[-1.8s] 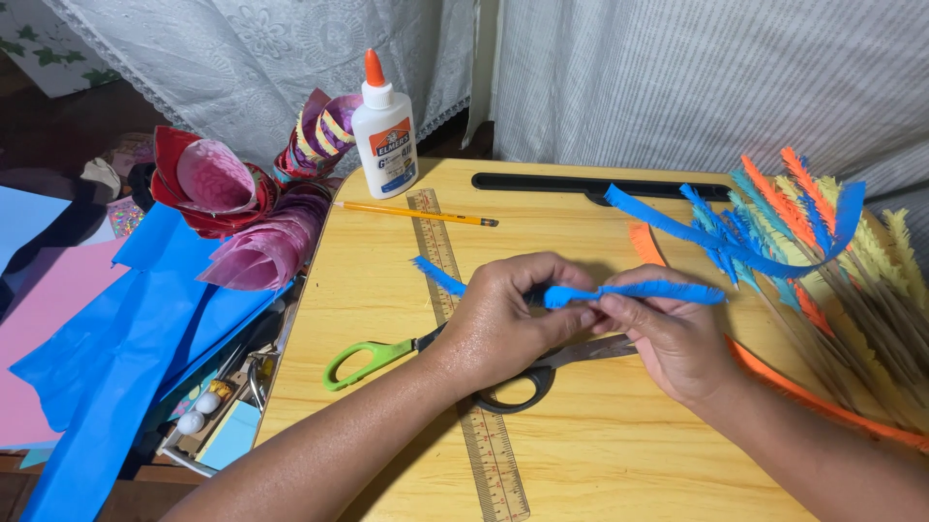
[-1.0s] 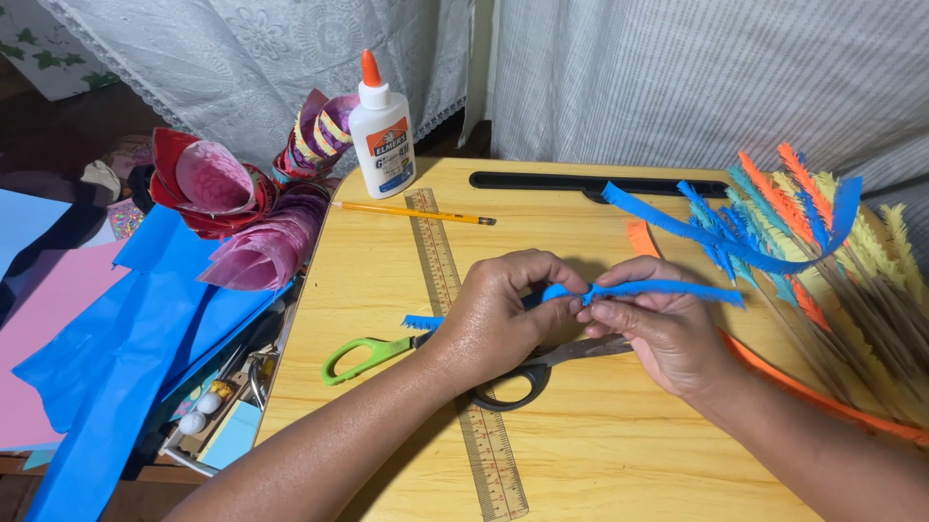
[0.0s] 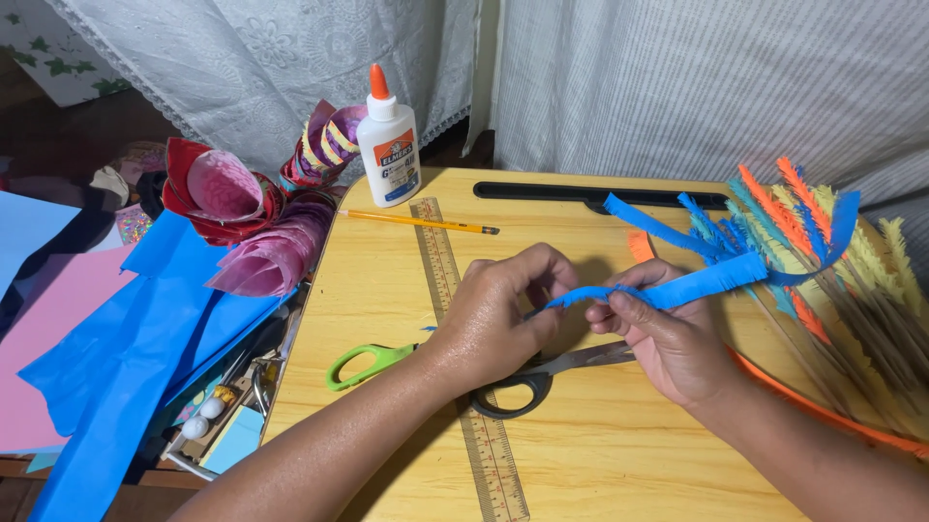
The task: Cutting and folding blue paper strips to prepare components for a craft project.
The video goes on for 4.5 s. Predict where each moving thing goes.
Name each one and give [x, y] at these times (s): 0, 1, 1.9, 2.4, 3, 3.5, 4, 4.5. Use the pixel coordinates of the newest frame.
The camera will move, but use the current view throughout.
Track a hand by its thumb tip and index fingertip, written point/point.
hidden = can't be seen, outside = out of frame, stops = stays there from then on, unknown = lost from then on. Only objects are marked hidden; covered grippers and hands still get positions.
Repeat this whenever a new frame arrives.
blue fringed paper strip: [595, 293] [597, 311] [601, 311] [598, 304] [608, 308] [618, 310] [617, 305] [629, 312]
left hand: [557, 317]/[569, 292] [582, 326]/[584, 310] [591, 330]/[595, 301] [571, 317]/[574, 302] [586, 334]/[588, 308] [584, 319]/[585, 311] [569, 316]/[574, 302] [577, 318]/[578, 310]
right hand: [616, 297]/[620, 285] [603, 316]/[606, 301] [601, 314]/[604, 305] [599, 320]/[606, 286] [603, 317]/[606, 302] [600, 318]/[601, 307] [596, 318]/[603, 282] [589, 330]/[596, 316]

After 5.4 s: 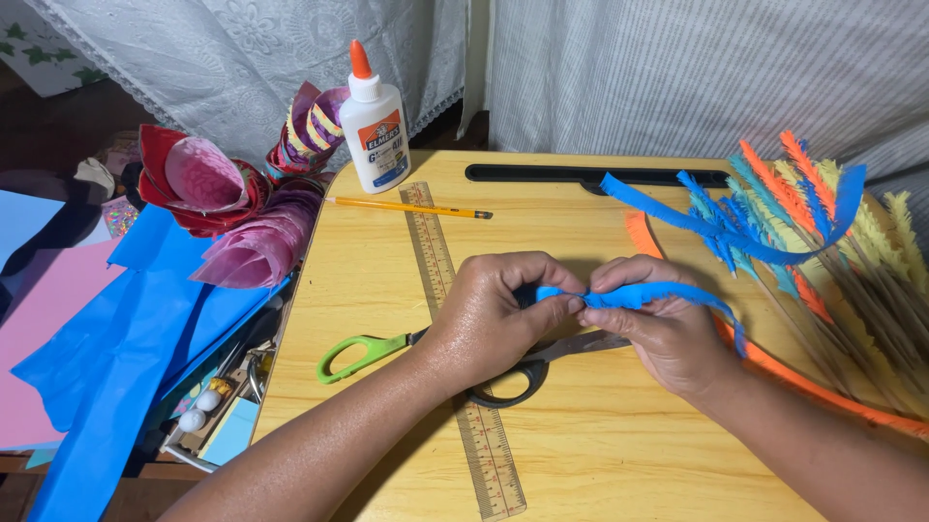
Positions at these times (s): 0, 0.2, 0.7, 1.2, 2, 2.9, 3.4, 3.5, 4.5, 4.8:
blue fringed paper strip: [636, 294] [647, 290] [658, 296] [670, 280] [681, 290] [688, 308] [692, 297] [695, 294] [702, 311] [701, 313]
left hand: [575, 303]/[578, 296] [574, 310]/[581, 284] [575, 302]/[584, 289] [572, 304]/[579, 278] [580, 300]/[581, 291] [583, 302]/[583, 285] [594, 307]/[599, 281] [577, 298]/[579, 276] [585, 304]/[585, 291] [590, 308]/[590, 291]
right hand: [590, 316]/[600, 290] [596, 298]/[601, 287] [600, 305]/[605, 279] [602, 293]/[602, 281] [593, 309]/[600, 286] [585, 320]/[598, 284] [594, 302]/[597, 288] [598, 294]/[602, 285] [592, 312]/[598, 293] [595, 309]/[600, 293]

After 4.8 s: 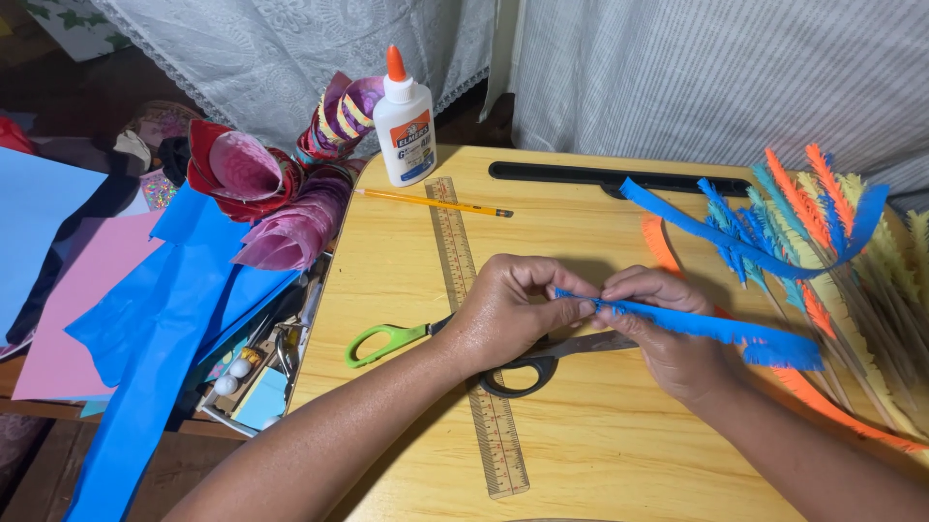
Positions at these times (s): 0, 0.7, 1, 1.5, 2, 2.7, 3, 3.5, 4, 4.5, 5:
blue fringed paper strip: [704, 325] [698, 329] [702, 318] [705, 326] [711, 325] [705, 314] [693, 308] [700, 314] [697, 314] [687, 309] [668, 300]
left hand: [600, 314]/[601, 298] [596, 316]/[600, 303] [596, 310]/[601, 288] [599, 311]/[603, 300] [592, 313]/[594, 294] [579, 293]/[581, 278] [574, 284]/[580, 254] [579, 291]/[589, 276] [577, 291]/[584, 279] [586, 294]/[594, 285] [585, 294]/[587, 282]
right hand: [604, 313]/[610, 297] [598, 312]/[606, 301] [606, 303]/[609, 293] [603, 313]/[612, 293] [599, 310]/[609, 298] [605, 301]/[615, 269] [606, 309]/[605, 253] [616, 288]/[608, 266] [614, 289]/[607, 260] [617, 294]/[609, 275] [610, 293]/[606, 268]

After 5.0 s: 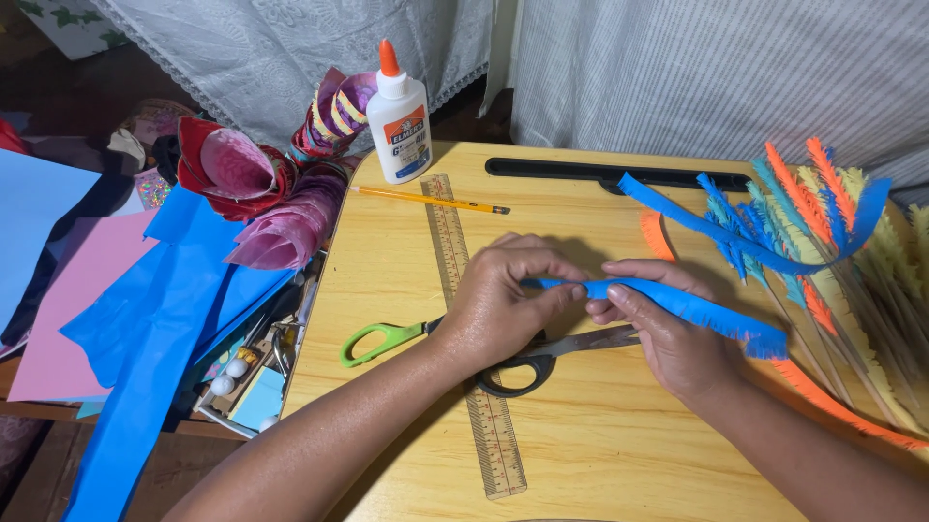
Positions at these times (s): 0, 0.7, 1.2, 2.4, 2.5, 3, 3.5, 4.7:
blue fringed paper strip: [668, 297] [652, 296] [628, 294] [606, 289] [605, 287] [626, 292] [616, 295] [600, 292]
left hand: [584, 291]/[585, 279] [576, 288]/[586, 282] [579, 303]/[576, 296] [568, 293]/[574, 283] [568, 291]/[574, 282] [583, 298]/[583, 296] [573, 303]/[580, 290] [580, 295]/[589, 292]
right hand: [609, 290]/[605, 265] [611, 295]/[603, 279] [607, 297]/[601, 276] [627, 294]/[613, 268] [629, 290]/[613, 270] [616, 295]/[610, 275] [613, 300]/[609, 274] [610, 291]/[605, 268]

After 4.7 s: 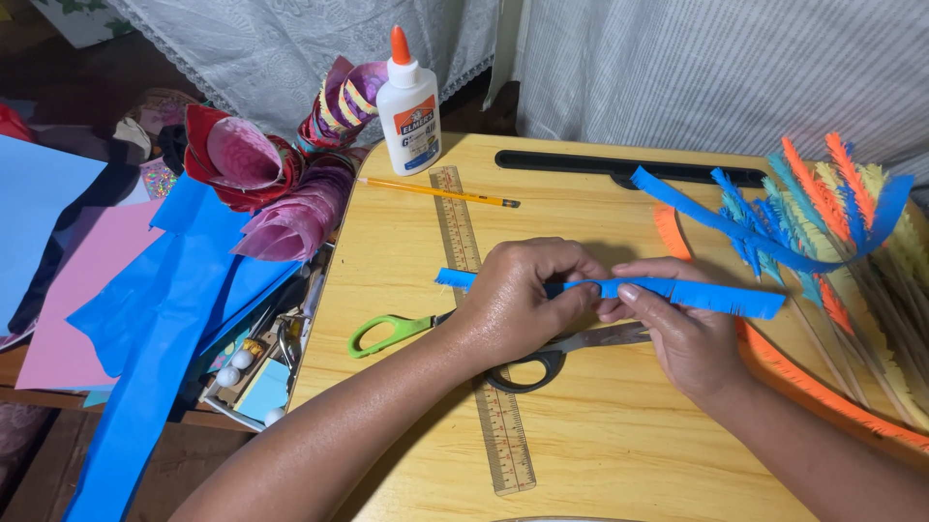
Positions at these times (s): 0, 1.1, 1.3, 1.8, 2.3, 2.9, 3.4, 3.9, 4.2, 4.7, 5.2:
blue fringed paper strip: [613, 289] [594, 288] [583, 286] [572, 276] [562, 281] [559, 289] [551, 279] [452, 300] [451, 301] [446, 314] [465, 316]
left hand: [593, 291]/[603, 288] [599, 296]/[600, 280] [591, 290]/[598, 280] [584, 289]/[589, 279] [577, 285]/[590, 278] [594, 290]/[605, 293] [578, 276]/[588, 270] [586, 282]/[605, 282] [585, 281]/[599, 272] [593, 286]/[613, 266] [591, 300]/[602, 256]

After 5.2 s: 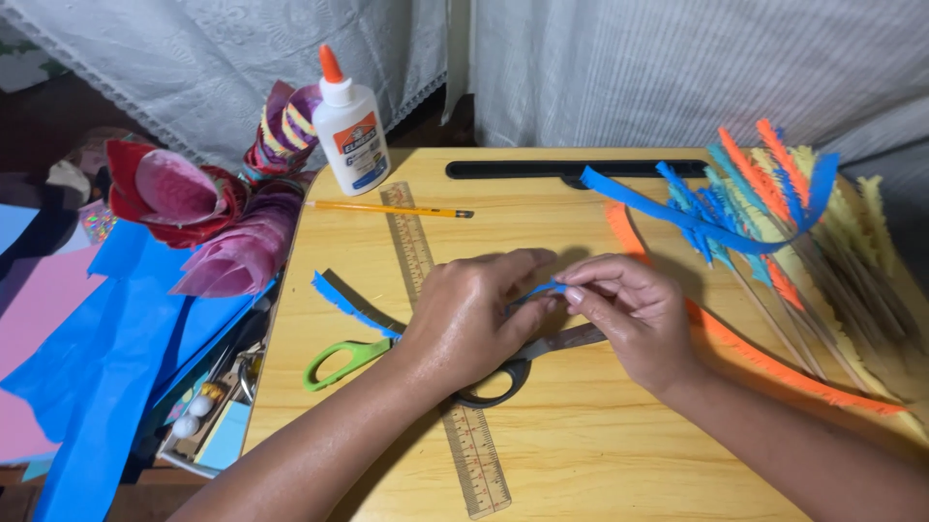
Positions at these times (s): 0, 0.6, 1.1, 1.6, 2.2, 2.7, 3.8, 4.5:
blue fringed paper strip: [399, 336] [530, 234] [766, 225] [797, 259] stops
orange fringed paper strip: [729, 339] [729, 339] [729, 339] [729, 339] [729, 339] [729, 339] [729, 339] [836, 283]
left hand: [543, 304]/[550, 259] [583, 326]/[586, 299] [541, 301]/[536, 292] [533, 296]/[528, 284] [523, 308]/[507, 309] stops
right hand: [565, 292]/[568, 277] [660, 211]/[669, 198] [815, 233]/[833, 237] [840, 316]/[840, 305] [771, 214]/[775, 188] [762, 237]/[761, 206] [749, 275]/[747, 271] [802, 253]/[794, 220]

